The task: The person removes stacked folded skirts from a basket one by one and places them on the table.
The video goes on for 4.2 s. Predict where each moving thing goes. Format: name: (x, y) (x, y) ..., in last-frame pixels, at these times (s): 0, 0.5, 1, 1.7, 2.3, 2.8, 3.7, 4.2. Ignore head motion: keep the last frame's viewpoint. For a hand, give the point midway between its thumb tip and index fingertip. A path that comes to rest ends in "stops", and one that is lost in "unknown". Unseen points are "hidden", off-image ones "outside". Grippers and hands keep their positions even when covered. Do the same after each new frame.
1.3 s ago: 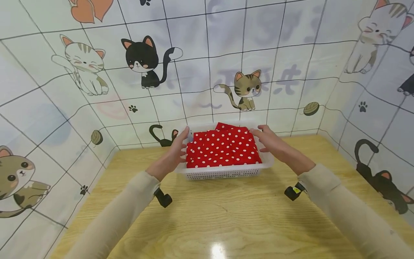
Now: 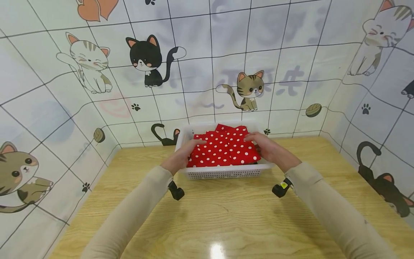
red polka-dot skirt: (224, 147) (222, 144) (222, 146) (222, 146) (221, 144) (200, 142) (149, 146) (140, 144)
left hand: (204, 143) (203, 140) (206, 143) (206, 142) (200, 139) (177, 139) (121, 143) (109, 143)
right hand: (247, 138) (247, 135) (248, 137) (247, 135) (248, 132) (231, 129) (179, 139) (170, 137)

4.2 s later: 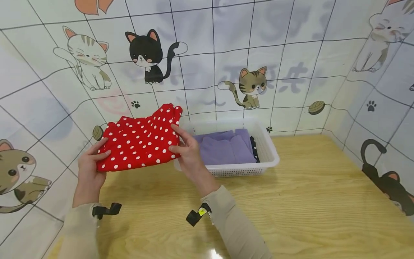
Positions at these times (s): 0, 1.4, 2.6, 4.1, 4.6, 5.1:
red polka-dot skirt: (140, 142) (133, 165) (142, 168) stops
left hand: (108, 141) (108, 160) (115, 169) (123, 142) (153, 132) (190, 131)
right hand: (171, 135) (158, 164) (164, 176) (167, 153) (224, 131) (252, 130)

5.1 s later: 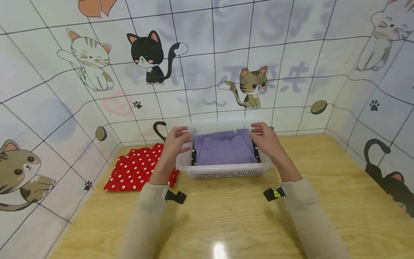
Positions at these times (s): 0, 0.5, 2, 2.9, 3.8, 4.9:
left hand: (191, 131) (207, 138) (208, 142) (212, 141) (211, 139) (210, 132)
right hand: (253, 130) (252, 136) (244, 141) (242, 144) (241, 142) (244, 131)

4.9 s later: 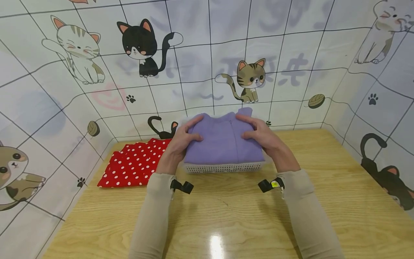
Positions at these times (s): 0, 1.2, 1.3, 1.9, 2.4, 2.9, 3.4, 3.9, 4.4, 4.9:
purple skirt: (224, 140) (228, 173) (230, 179) (235, 203) (233, 206) (232, 207) (230, 206) (232, 212) (232, 214) (232, 216)
left hand: (206, 128) (206, 158) (206, 164) (211, 181) (210, 185) (211, 188) (209, 190) (209, 197) (208, 198) (208, 201)
right hand: (242, 126) (247, 159) (248, 164) (253, 184) (253, 188) (254, 190) (256, 190) (255, 195) (255, 197) (254, 198)

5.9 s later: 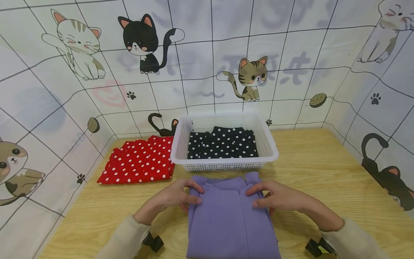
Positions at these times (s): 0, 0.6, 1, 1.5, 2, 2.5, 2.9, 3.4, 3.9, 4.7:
black polka-dot skirt: (223, 145) (223, 145) (223, 145) (223, 145) (223, 145) (223, 145) (225, 144) (224, 144) (224, 145) (225, 136)
left hand: (204, 198) (200, 194) (194, 187) (197, 154) (195, 129) (207, 140) (208, 138) (210, 141) (209, 144) (207, 134)
right hand: (252, 200) (259, 192) (269, 176) (269, 151) (255, 127) (251, 130) (245, 138) (242, 137) (242, 138) (246, 131)

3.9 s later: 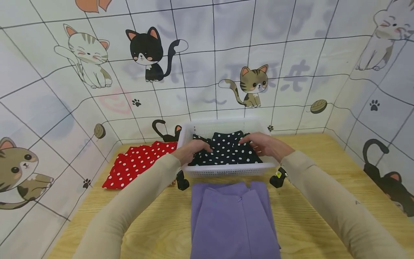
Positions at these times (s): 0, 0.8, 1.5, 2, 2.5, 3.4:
black polka-dot skirt: (226, 150) (227, 142) (242, 134) (244, 146) (238, 147) (268, 135)
left hand: (212, 149) (209, 139) (220, 134) (217, 144) (211, 145) (238, 133)
right hand: (243, 143) (247, 136) (267, 125) (272, 139) (270, 140) (306, 125)

